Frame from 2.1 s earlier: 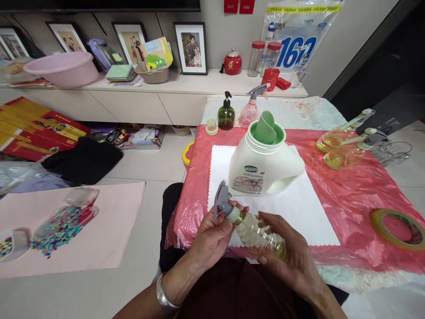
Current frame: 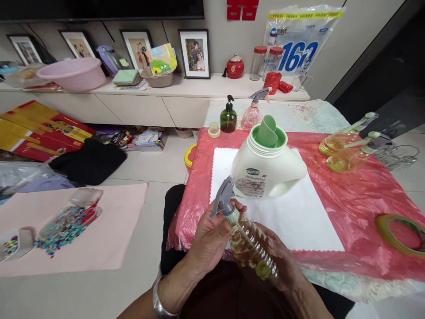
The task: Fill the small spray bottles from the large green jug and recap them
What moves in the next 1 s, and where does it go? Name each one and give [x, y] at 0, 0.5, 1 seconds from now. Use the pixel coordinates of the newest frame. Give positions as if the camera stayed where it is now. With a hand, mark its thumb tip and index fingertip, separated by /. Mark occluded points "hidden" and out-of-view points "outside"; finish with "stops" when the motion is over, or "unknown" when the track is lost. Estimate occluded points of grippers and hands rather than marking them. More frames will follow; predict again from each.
gray and green spray head: [225, 200] [229, 199] [228, 208]

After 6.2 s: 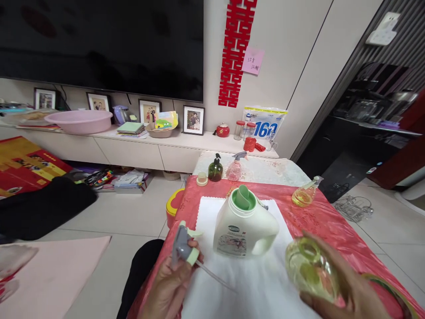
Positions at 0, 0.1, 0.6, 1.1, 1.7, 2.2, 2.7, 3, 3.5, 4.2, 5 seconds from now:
round yellow spray bottle: [312, 269] [310, 237] [277, 196] [273, 192] [273, 186] [277, 176] [279, 178] [286, 200] [274, 295] [241, 304] [239, 306]
gray and green spray head: [185, 246] [195, 253] [192, 254] [192, 253] [192, 254] [192, 255] [192, 253] [191, 249] [178, 242] [203, 264] [204, 268]
left hand: [188, 259]/[191, 244] [197, 265]/[199, 251] [194, 267]/[196, 252] [194, 268]/[196, 252] [196, 267]/[197, 253] [196, 267]/[196, 253] [196, 264]/[198, 253] [196, 258]/[196, 250] [184, 249]/[180, 252] [214, 284]/[212, 264] [218, 285]/[214, 267]
right hand: [302, 271]/[307, 229] [300, 251]/[305, 213] [292, 204]/[274, 177] [290, 192]/[265, 176] [284, 186]/[263, 178] [279, 182]/[255, 174] [279, 186]/[257, 178] [292, 207]/[283, 178] [277, 307]/[270, 266] outside/[240, 273] outside/[239, 275]

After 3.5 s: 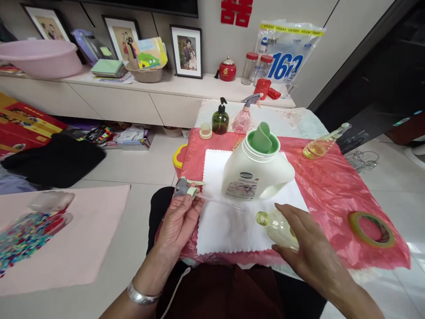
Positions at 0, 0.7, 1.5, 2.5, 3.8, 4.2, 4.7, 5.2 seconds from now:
round yellow spray bottle: [279, 228] [248, 233] [246, 234] [245, 251] [243, 253] [238, 249] [226, 262] [185, 165]
gray and green spray head: [185, 188] [213, 206] [214, 209] [219, 211] [222, 207] [217, 209] [211, 226] [151, 140]
left hand: [193, 194]/[189, 196] [225, 221]/[221, 205] [228, 222]/[223, 208] [228, 233]/[232, 219] [230, 226]/[228, 213] [229, 231]/[222, 214] [211, 255]/[219, 228] [169, 150]/[156, 142]
right hand: [281, 235]/[278, 207] [251, 245]/[248, 212] [246, 247]/[247, 214] [245, 258]/[241, 220] [252, 250]/[235, 225] [244, 258]/[233, 223] [244, 269]/[214, 244] [296, 168]/[292, 169]

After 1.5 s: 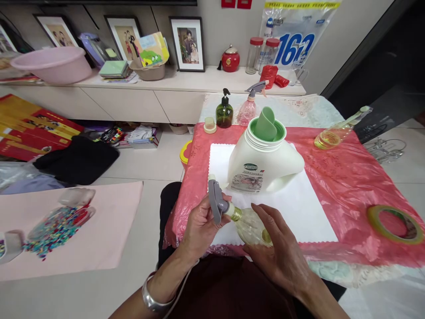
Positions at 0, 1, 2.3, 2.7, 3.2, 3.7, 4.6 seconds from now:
slim ribbed yellow spray bottle: [240, 124] [240, 124] [240, 124] [240, 124] [240, 124] [240, 124] [257, 126]
round yellow spray bottle: [252, 227] [251, 243] [249, 245] [244, 241] [231, 254] [188, 159] [225, 126]
gray and green spray head: hidden hidden hidden hidden hidden [279, 148] [281, 138]
gray and green spray head: [218, 201] [224, 204] [227, 200] [222, 201] [215, 218] [153, 134] [221, 107]
left hand: [233, 214]/[228, 201] [232, 225]/[236, 212] [234, 218]/[233, 205] [234, 223]/[227, 206] [215, 246]/[223, 221] [171, 143]/[158, 137] [227, 115]/[222, 111]
right hand: [252, 240]/[253, 206] [251, 250]/[246, 213] [258, 242]/[240, 218] [250, 250]/[239, 216] [250, 261]/[220, 236] [306, 158]/[302, 160] [284, 136]/[285, 137]

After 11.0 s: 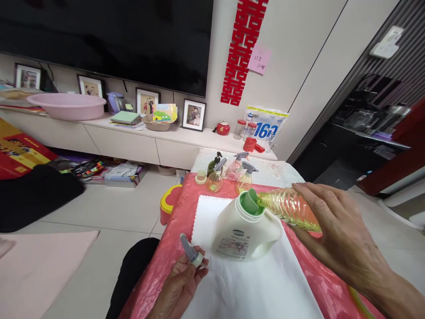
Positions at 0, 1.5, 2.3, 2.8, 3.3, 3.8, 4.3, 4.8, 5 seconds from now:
tapered ribbed yellow spray bottle: [291, 206] [288, 190] [294, 186] [328, 251] [261, 309] [249, 311] [241, 312] [242, 316] [240, 315]
gray and green spray head: [191, 252] [191, 252] [191, 252] [193, 246] [180, 240] [189, 250] [209, 267] stops
left hand: [196, 265]/[197, 249] [196, 264]/[196, 250] [197, 263]/[197, 249] [198, 255]/[197, 244] [186, 248]/[183, 239] [195, 260]/[193, 247] [217, 287]/[216, 265] [221, 293]/[220, 269] [219, 291]/[220, 269]
right hand: [304, 214]/[294, 190] [310, 188]/[279, 179] [313, 187]/[281, 178] [324, 267]/[318, 218] outside/[264, 280] outside/[252, 281] outside/[245, 281] stops

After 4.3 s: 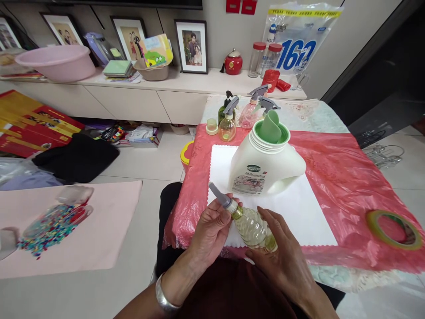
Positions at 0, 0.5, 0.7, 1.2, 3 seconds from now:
tapered ribbed yellow spray bottle: [255, 229] [256, 231] [254, 231] [248, 235] [243, 244]
right hand: [252, 242]/[259, 210] [253, 243]/[259, 211] [250, 243]/[257, 210] [243, 246]/[252, 213] [251, 269]/[233, 216]

